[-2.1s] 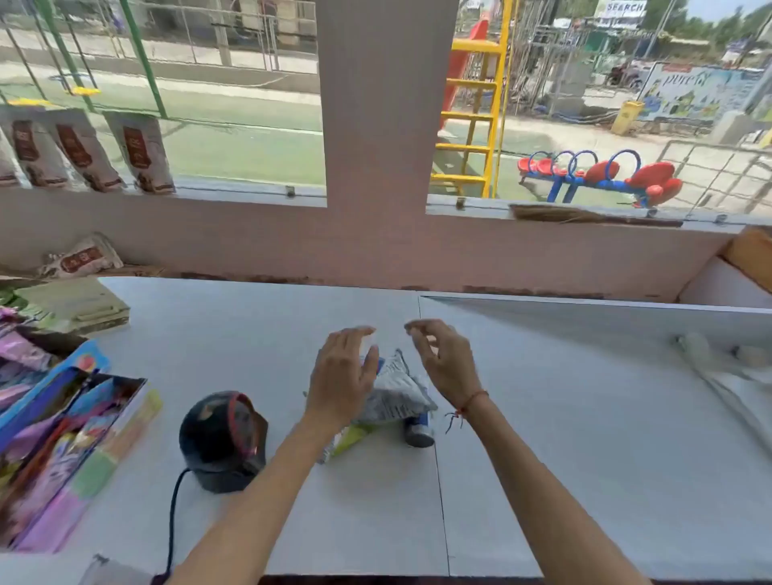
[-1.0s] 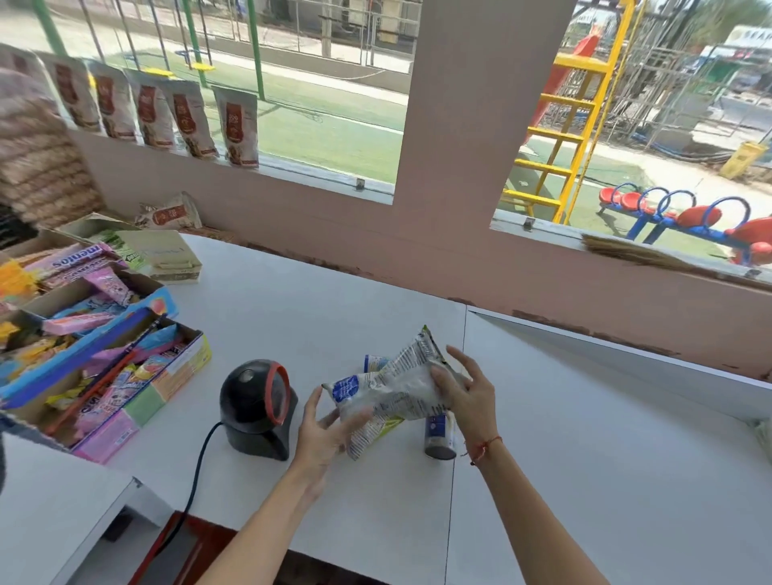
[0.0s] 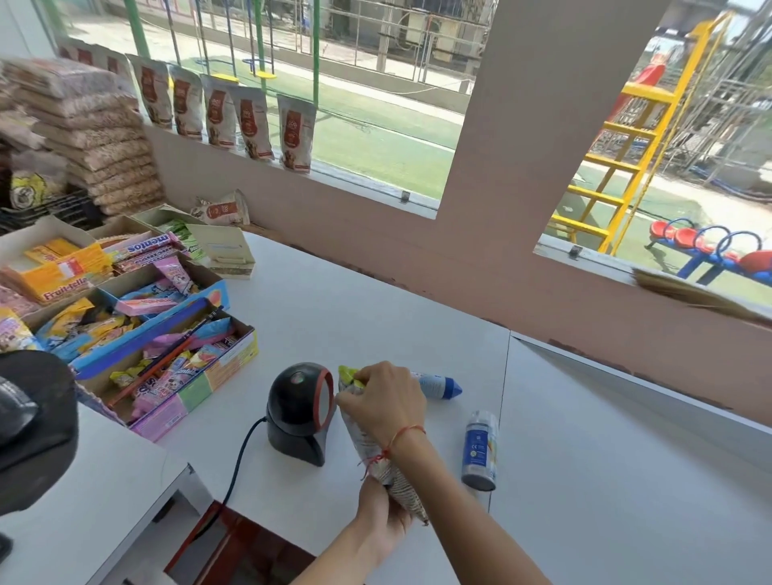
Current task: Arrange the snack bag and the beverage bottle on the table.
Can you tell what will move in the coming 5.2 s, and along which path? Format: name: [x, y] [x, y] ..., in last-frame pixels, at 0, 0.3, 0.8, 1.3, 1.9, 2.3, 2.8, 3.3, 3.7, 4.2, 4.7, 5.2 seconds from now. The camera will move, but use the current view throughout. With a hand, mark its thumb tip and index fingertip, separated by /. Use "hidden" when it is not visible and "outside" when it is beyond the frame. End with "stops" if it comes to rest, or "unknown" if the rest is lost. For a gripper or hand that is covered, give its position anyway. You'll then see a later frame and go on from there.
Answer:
green and silver snack bag: [375, 452] [383, 447] [396, 336] [394, 347] stops
small bottle with pointed blue cap: [435, 387] [435, 387] [435, 384] [460, 386] [420, 390] [382, 386] [461, 379] stops
white beverage bottle with blue label: [480, 450] [480, 450] [480, 450] [480, 450] [480, 450] [480, 450] [480, 450] [495, 442] [395, 391] [384, 383] [439, 411] [442, 403]
left hand: [394, 466]/[412, 462] [389, 469]/[415, 464] [374, 358]/[342, 369] [432, 383]/[434, 385] [379, 379]/[400, 385] [368, 393]/[379, 387] [464, 438]/[447, 436] [493, 460]/[476, 450] [368, 412]/[389, 404] [360, 417]/[379, 403] [402, 435]/[411, 429] outside/[210, 584]
right hand: [349, 392]/[359, 400] [354, 383]/[362, 392] [442, 403]/[444, 370] [463, 405]/[457, 377] [419, 386]/[418, 378] [377, 386]/[381, 362] [451, 382]/[465, 375] [491, 434]/[491, 423] [383, 409]/[402, 356] [382, 401]/[395, 348] [428, 430]/[447, 381] [276, 580]/[269, 567]

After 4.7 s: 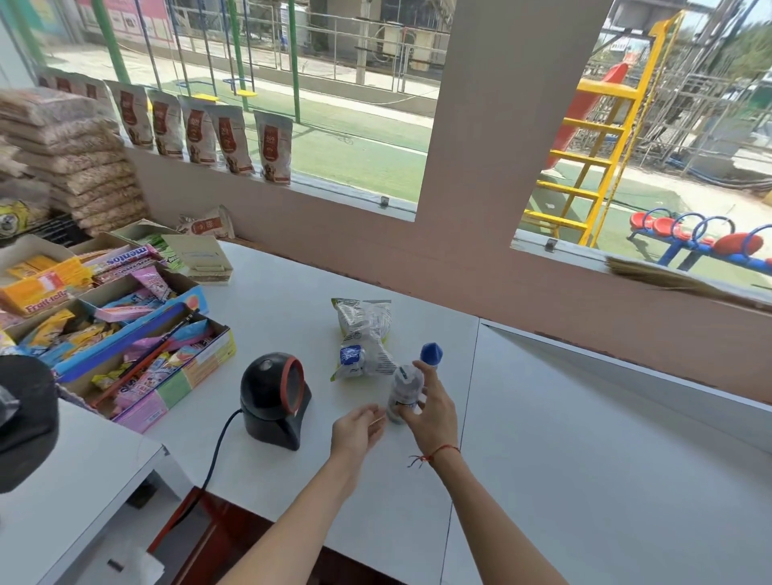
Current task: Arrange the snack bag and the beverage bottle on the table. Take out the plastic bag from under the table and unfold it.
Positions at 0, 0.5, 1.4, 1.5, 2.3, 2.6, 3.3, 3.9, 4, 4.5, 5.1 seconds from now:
white plastic bag with red print: hidden outside outside outside [280, 335] [334, 266] [463, 246] [490, 265] [502, 270] [565, 284] [549, 267]
left hand: [370, 417]/[380, 412] outside/[187, 560] outside outside [199, 192]/[293, 212] [277, 95]/[331, 122] [494, 201]/[481, 217] [506, 213]/[496, 173] [502, 201]/[492, 194] [526, 219]/[521, 221] [492, 181]/[506, 180]
right hand: [393, 409]/[409, 363] [249, 552]/[242, 540] outside outside [315, 474]/[264, 459] [364, 350]/[356, 332] [499, 209]/[529, 199] [525, 191]/[526, 187] [525, 188]/[529, 183] [608, 233]/[595, 207] [580, 236]/[569, 202]

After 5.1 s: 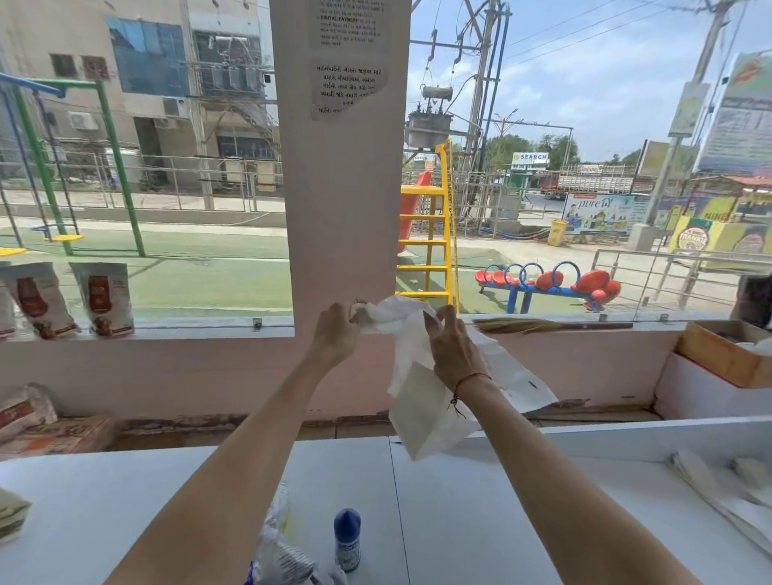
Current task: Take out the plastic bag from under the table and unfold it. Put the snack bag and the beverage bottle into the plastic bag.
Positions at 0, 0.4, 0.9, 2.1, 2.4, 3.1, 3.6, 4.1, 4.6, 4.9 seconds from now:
green and silver snack bag: [280, 549] [280, 549] [280, 549] [280, 549] [280, 549] [280, 549] [243, 550] [325, 484] [353, 456] [321, 450]
white beverage bottle with blue label: [333, 578] [333, 578] [333, 578] [333, 578] outside [322, 527] [319, 475] hidden hidden hidden
white plastic bag with red print: [434, 380] [424, 367] [412, 433] [366, 437] [352, 463] [330, 478] [326, 466] [325, 432] [296, 471] [302, 476]
left hand: [353, 313]/[366, 306] [317, 315]/[318, 311] [377, 387]/[376, 380] [336, 400]/[336, 416] [320, 434]/[331, 438] [289, 429]/[300, 433] [275, 421]/[282, 443] [269, 420]/[279, 437] [260, 421]/[264, 440] [281, 410]/[285, 438]
right hand: [450, 341]/[429, 311] [468, 371]/[454, 351] [435, 412]/[417, 389] [387, 440]/[383, 438] outside/[306, 577] [347, 482]/[340, 453] [239, 572]/[255, 486] [344, 486]/[338, 464] [364, 462]/[371, 457] [336, 421]/[338, 429]

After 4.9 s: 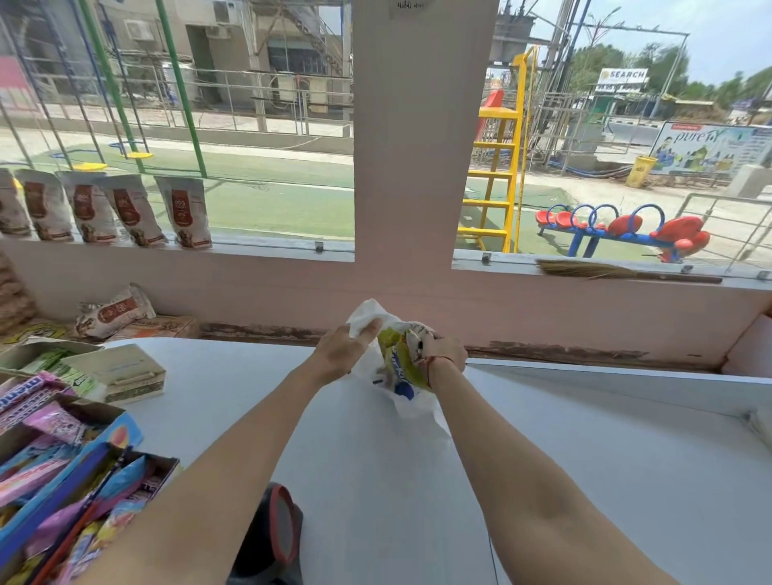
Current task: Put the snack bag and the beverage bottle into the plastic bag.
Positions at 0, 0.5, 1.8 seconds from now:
green and silver snack bag: [404, 357] [385, 385] [412, 349]
white plastic bag with red print: [396, 374] [405, 382] [424, 298]
left hand: [380, 315]/[378, 342] [377, 316]/[375, 351] [368, 111]/[355, 105]
right hand: [421, 333]/[420, 341] [404, 449]/[424, 376] [524, 134]/[515, 120]

